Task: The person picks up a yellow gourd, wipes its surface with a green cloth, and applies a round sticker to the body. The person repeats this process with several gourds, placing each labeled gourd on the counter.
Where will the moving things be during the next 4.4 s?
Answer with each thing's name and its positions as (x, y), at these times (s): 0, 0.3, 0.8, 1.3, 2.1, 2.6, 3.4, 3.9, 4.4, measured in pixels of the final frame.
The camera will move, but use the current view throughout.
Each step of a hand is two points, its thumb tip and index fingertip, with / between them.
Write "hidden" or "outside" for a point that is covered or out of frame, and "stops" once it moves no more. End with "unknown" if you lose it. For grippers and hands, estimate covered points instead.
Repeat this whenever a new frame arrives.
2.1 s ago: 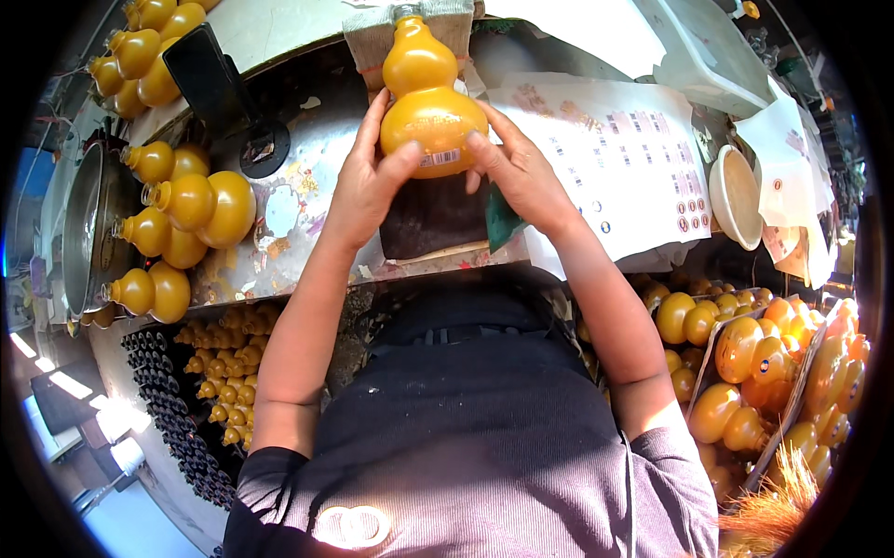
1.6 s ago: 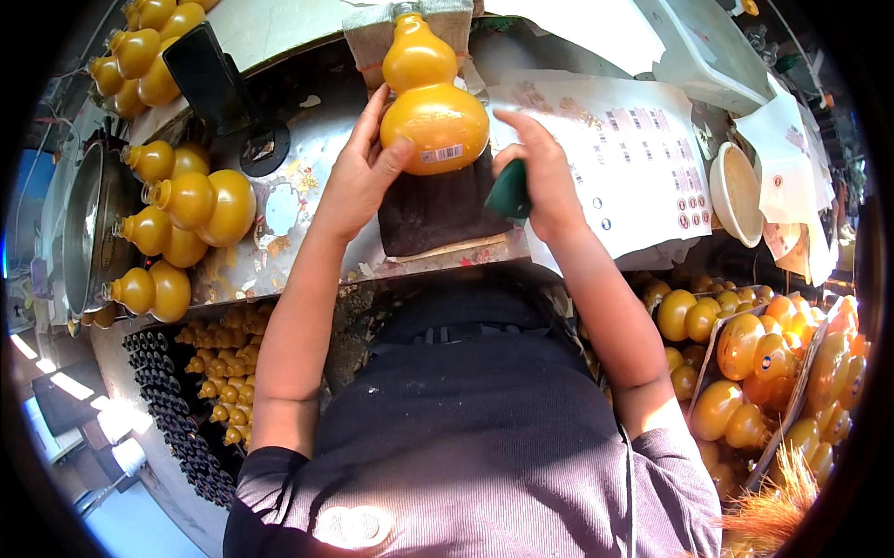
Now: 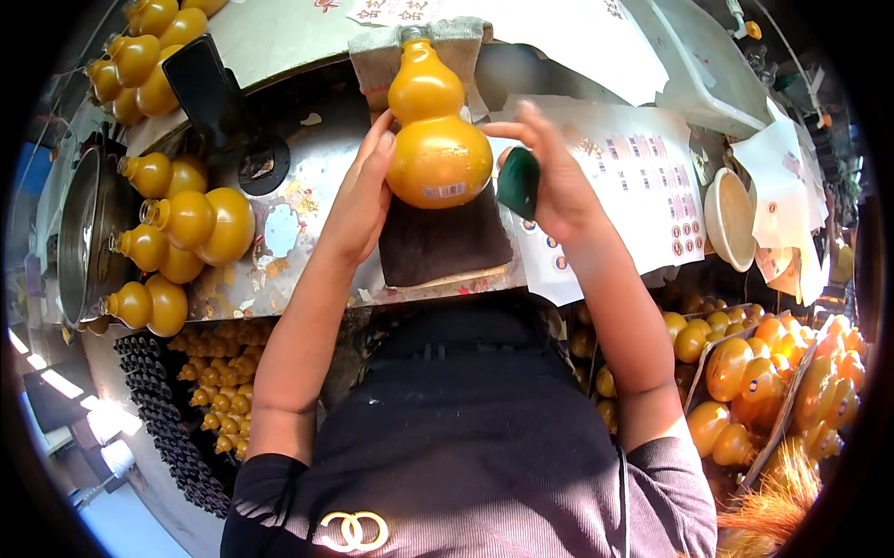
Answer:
yellow gourd-shaped bottle: (434, 135) (430, 128) (431, 128) (427, 127) (431, 122) (439, 126) (433, 130) (430, 147) (343, 43)
green scraper card: (518, 183) (462, 137) (494, 162) (495, 163) (475, 148) (446, 209) (468, 93) (490, 229) (574, 245)
left hand: (409, 142)/(398, 112) (436, 181)/(401, 117) (427, 134)/(398, 100) (408, 126)/(397, 105) (393, 125)/(403, 104) (396, 123)/(411, 105) (393, 127)/(404, 111) (423, 85)/(420, 80) outside
right hand: (513, 115)/(491, 130) (463, 136)/(455, 104) (487, 152)/(517, 122) (492, 159)/(526, 128) (472, 154)/(492, 116) (463, 232)/(449, 226) (466, 107)/(467, 76) (502, 244)/(496, 228) (560, 255)/(577, 243)

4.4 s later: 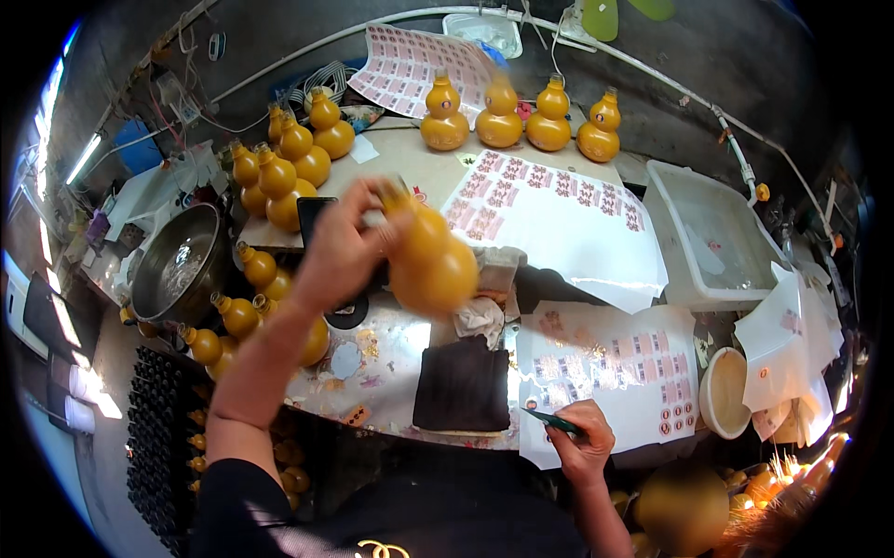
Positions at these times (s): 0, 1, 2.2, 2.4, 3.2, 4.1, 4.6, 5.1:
yellow gourd-shaped bottle: (425, 255) (385, 121) stops
yellow gourd-shaped bottle: (279, 130) hidden (171, 258) (175, 262) (151, 282) (465, 329) (459, 326) (459, 325)
green scraper card: (555, 421) (559, 390) (513, 406) (514, 407) (516, 409) (498, 428) (567, 447) (569, 445)
left hand: (405, 218)/(398, 194) (313, 114)/(311, 95) (162, 249)/(161, 243) (165, 265)/(168, 258) (137, 258)/(132, 256) (442, 272)/(434, 253) (449, 369)/(447, 317) (451, 367)/(444, 314)
right hand: (544, 427)/(556, 420) (553, 397)/(562, 388) (509, 410)/(517, 400) (511, 411)/(518, 401) (517, 411)/(524, 399) (450, 383)/(487, 325) (575, 396)/(579, 377) (619, 457)/(627, 445)

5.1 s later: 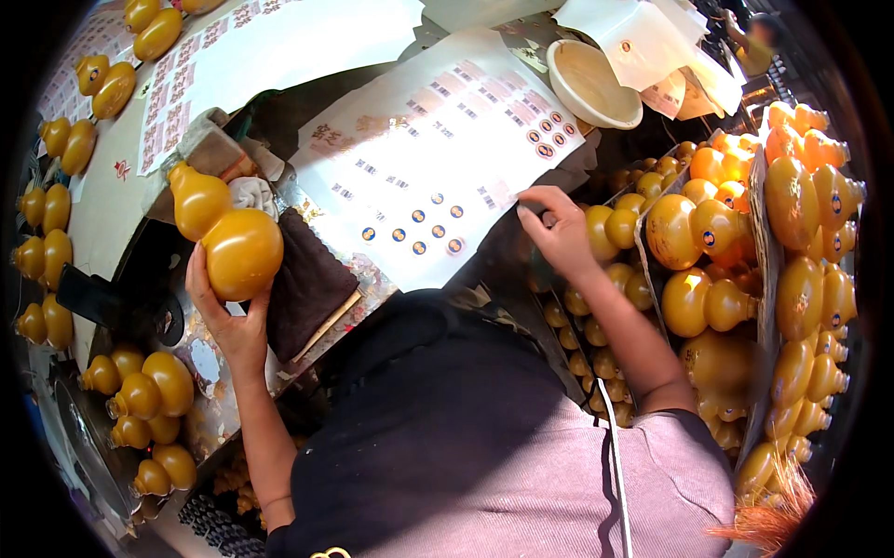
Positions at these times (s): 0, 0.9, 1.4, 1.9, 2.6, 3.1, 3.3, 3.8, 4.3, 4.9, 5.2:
green scraper card: (444, 245) (433, 242) (336, 273) (351, 265) (348, 271) (343, 270) (340, 270) (350, 275) (340, 257) (301, 254) (321, 232)
barcode sticker: (487, 197) (362, 205) (265, 274) (277, 263) stops
left hand: (263, 278)/(199, 246) (280, 279)/(208, 238) (281, 279)/(199, 242) (242, 271)/(209, 234) (238, 270)/(212, 233) (230, 261)/(212, 231) (225, 263)/(212, 232) (244, 274)/(212, 232) (249, 279)/(211, 232) (251, 275)/(220, 234) (240, 279)/(218, 236)
right hand: (520, 213)/(517, 195) (369, 197)/(378, 195) (256, 262)/(259, 248) (261, 237)/(275, 191) (262, 250)/(274, 202) (256, 243)/(273, 202) (253, 239)/(272, 204) (265, 254)/(275, 205) (283, 223)/(286, 199) (298, 259)/(305, 237) (319, 242)/(314, 221)

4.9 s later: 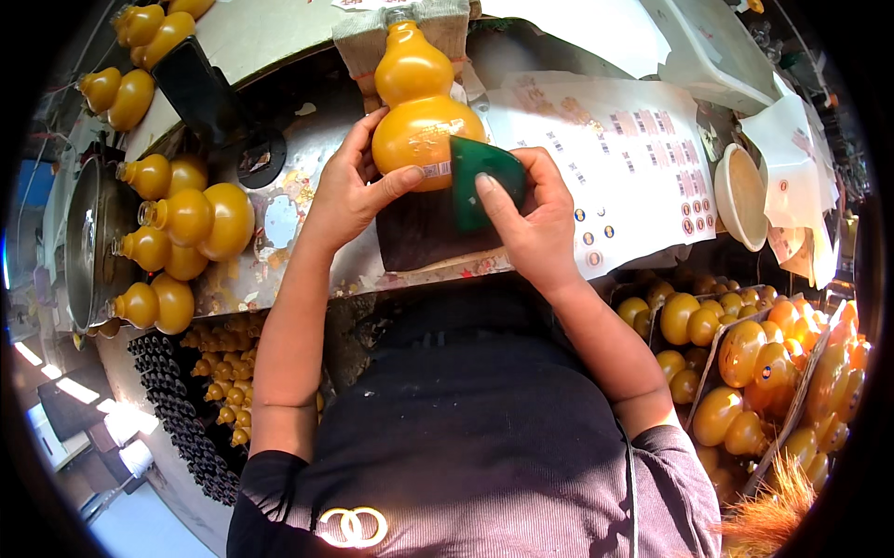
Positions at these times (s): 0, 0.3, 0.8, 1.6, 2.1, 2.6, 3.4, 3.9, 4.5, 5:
green scraper card: (483, 181) (521, 176) (479, 191) (565, 166) (512, 201) (511, 199) (499, 209) (508, 223) (510, 229) (495, 225)
gold lettering decal: hidden hidden hidden (556, 100) (430, 134) stops
left hand: (421, 169)/(394, 111) (407, 164)/(388, 111) (419, 136)/(387, 96) (384, 121)/(381, 99) (418, 120)/(391, 93) (415, 115)/(396, 90) (402, 122)/(387, 97) (401, 143)/(378, 106) (391, 141)/(374, 105) (398, 124)/(383, 98)
right hand: (480, 184)/(494, 169) (510, 182)/(523, 162) (495, 185)/(482, 176) (564, 116)/(561, 105) (448, 125)/(453, 130) (447, 119)/(451, 130) (453, 122)/(448, 130) (464, 138)/(462, 118) (463, 145)/(461, 119) (458, 125)/(453, 119)

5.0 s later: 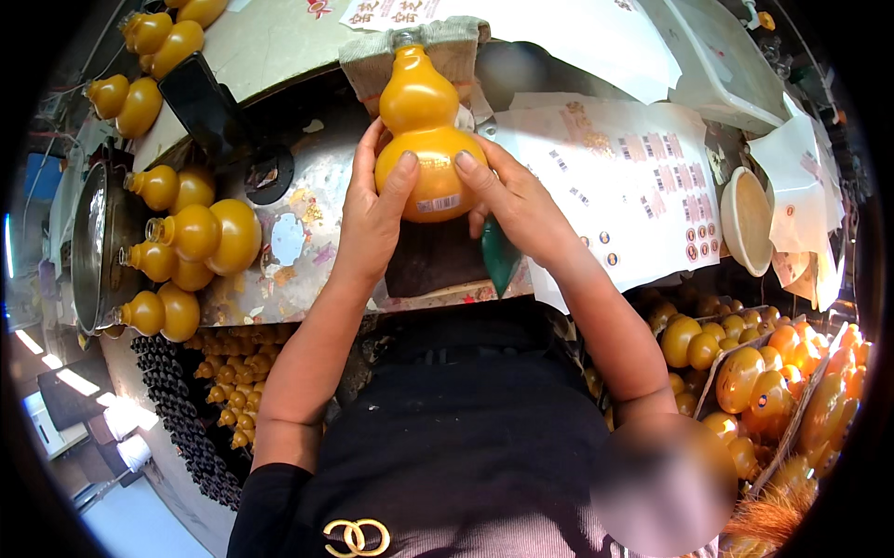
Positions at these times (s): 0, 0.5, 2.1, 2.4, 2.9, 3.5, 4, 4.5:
green scraper card: (499, 255) (499, 252) (462, 122) (474, 133) (425, 238) (449, 226) (500, 190) (503, 191)
left hand: (405, 154)/(391, 122) (415, 146)/(396, 117) (389, 144)/(394, 121) (407, 140)/(397, 118) (387, 133)/(401, 116) (390, 142)/(396, 119) (397, 150)/(395, 120) (402, 145)/(392, 116)
right hand: (465, 156)/(461, 144) (459, 152)/(457, 155) (455, 124)/(453, 89) (477, 155)/(472, 124) (453, 273)/(428, 263) (465, 256)/(451, 251) (492, 189)/(515, 172) (489, 200)/(514, 180)

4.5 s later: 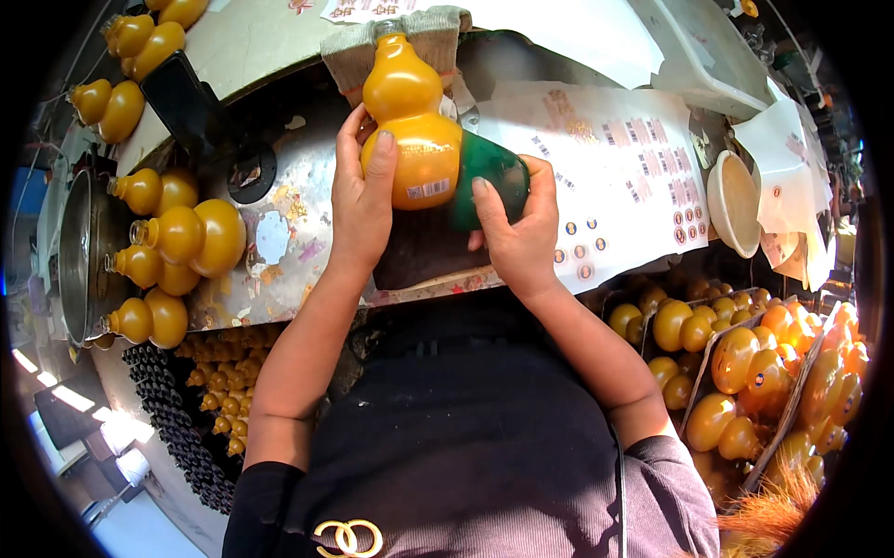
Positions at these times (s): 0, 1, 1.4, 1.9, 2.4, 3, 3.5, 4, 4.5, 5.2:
green scraper card: (489, 179) (432, 100) (414, 230) (627, 286) (639, 264) (627, 287) (630, 312) (617, 333) (613, 325) (615, 316)
barcode sticker: (429, 188) (428, 194) (398, 192) hidden hidden hidden hidden hidden hidden hidden
gold lettering decal: (425, 148) (421, 154) (397, 155) hidden hidden hidden hidden hidden hidden hidden
round blue and orange sticker: hidden hidden hidden (684, 236) (673, 232) (648, 246) (640, 264) (609, 258) (601, 256) (594, 257)
left hand: (386, 134)/(375, 107) (360, 130)/(375, 109) (341, 132)/(356, 113) (403, 199)/(359, 118) (399, 189)/(364, 117) (405, 190)/(364, 119) (408, 201)/(349, 130) (577, 268)/(570, 266) (571, 261)/(564, 260) (563, 260)/(561, 254)
right hand: (475, 187)/(500, 166) (429, 107)/(423, 71) (466, 250)/(435, 241) (654, 241)/(645, 236) (662, 234)/(656, 245) (643, 245)/(643, 251) (641, 267)/(635, 271) (614, 262)/(609, 261) (614, 256)/(611, 256) (619, 246)/(613, 250)

